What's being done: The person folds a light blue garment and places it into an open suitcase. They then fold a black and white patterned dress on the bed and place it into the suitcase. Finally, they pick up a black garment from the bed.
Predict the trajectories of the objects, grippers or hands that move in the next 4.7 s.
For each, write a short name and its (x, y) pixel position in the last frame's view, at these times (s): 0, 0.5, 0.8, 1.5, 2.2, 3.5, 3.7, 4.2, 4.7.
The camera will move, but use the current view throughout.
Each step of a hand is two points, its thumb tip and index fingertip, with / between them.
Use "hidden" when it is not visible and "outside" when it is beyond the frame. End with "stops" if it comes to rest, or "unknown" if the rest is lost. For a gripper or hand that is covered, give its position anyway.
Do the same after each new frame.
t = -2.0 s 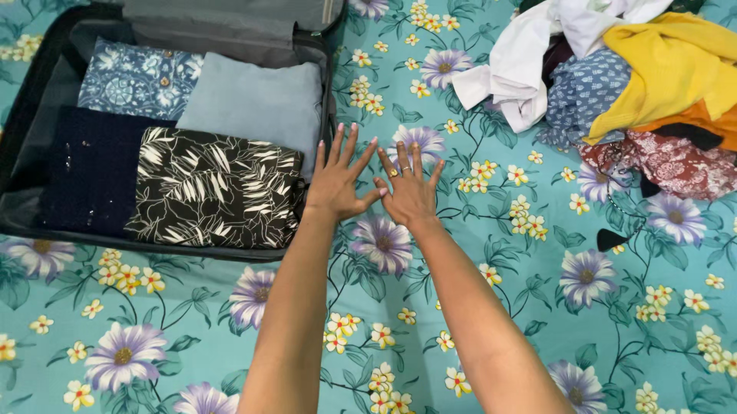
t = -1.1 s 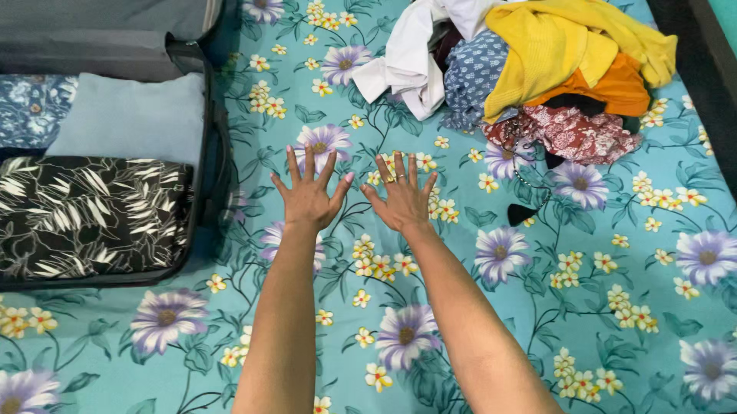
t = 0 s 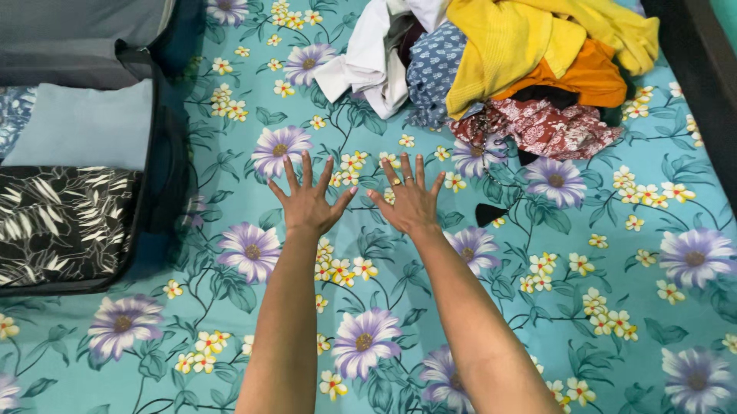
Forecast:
black garment with tassels: (545, 95) (545, 95) (545, 95) (545, 95) (545, 95) (499, 138) (485, 152) (474, 163) (461, 171)
left hand: (355, 193)/(331, 157) (421, 191)/(396, 160) (449, 185)/(423, 156) (446, 188)/(425, 157) (445, 180)/(424, 155) (440, 181)/(422, 158) (438, 181)/(421, 158) (430, 181)/(415, 158) (422, 180)/(400, 156)
right hand: (370, 193)/(385, 160) (428, 195)/(439, 161) (446, 190)/(454, 159) (446, 192)/(453, 161) (454, 177)/(461, 157) (495, 165)/(492, 166) (474, 187)/(472, 188) (434, 224)/(439, 221) (462, 172)/(467, 163)

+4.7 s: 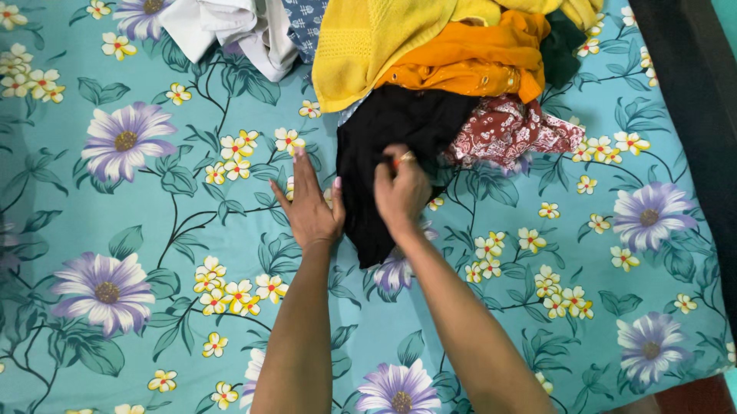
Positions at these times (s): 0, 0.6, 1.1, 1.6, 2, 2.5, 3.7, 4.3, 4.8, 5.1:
black garment with tassels: (386, 155) (370, 216) (364, 223) (386, 234) (386, 234) (386, 234) (355, 277) (333, 242) (275, 239) (284, 202)
red and white floral garment: (503, 131) (503, 131) (503, 131) (475, 117) (480, 77) (487, 47) (440, 85) stops
orange buttoned garment: (478, 60) (478, 60) (478, 60) (484, 52) (492, 9) outside (463, 79) stops
yellow knit sweater: (386, 34) (386, 34) (386, 34) (407, 20) outside outside (330, 62) stops
left hand: (334, 180)/(300, 152) (351, 203)/(358, 185) (330, 195)/(322, 197) (356, 196)/(351, 173) (357, 198)/(352, 174) (355, 193)/(351, 169) (336, 248)/(331, 229) (274, 208)/(246, 194) (237, 201)/(221, 189) (244, 177)/(213, 163)
right hand: (381, 165)/(386, 153) (378, 221)/(372, 222) (370, 229)/(358, 231) (409, 146)/(418, 86) (421, 102)/(422, 40) (423, 71)/(428, 25) (346, 229)/(347, 222) (345, 198)/(341, 191) (308, 250)/(307, 263) (307, 277)/(306, 268)

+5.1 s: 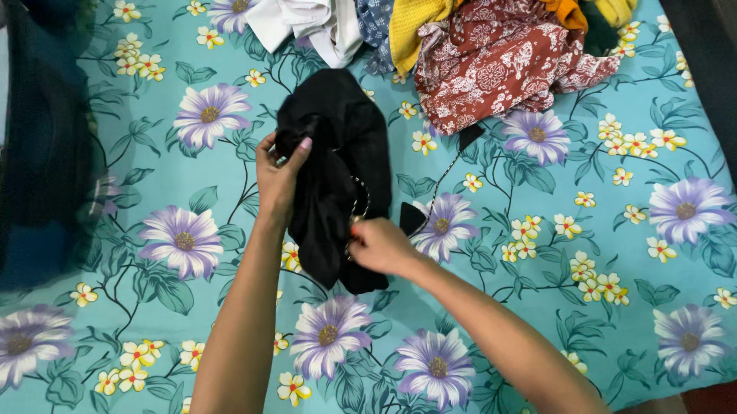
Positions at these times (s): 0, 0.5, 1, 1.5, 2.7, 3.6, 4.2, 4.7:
black garment with tassels: (336, 178) (350, 182) (354, 177) (369, 165) (383, 233) (353, 173) stops
left hand: (307, 146)/(279, 136) (305, 184)/(311, 160) (299, 157)/(258, 127) (276, 176)/(272, 160) (330, 215)/(325, 231) (270, 225)/(281, 183) (281, 236)/(273, 222) (253, 231)/(258, 203)
right hand: (353, 247)/(353, 240) (381, 190)/(386, 162) (446, 171)/(447, 145) (452, 138)/(446, 134) (427, 163)/(431, 155) (410, 223)/(386, 195) (403, 187)/(405, 178) (435, 199)/(437, 180)

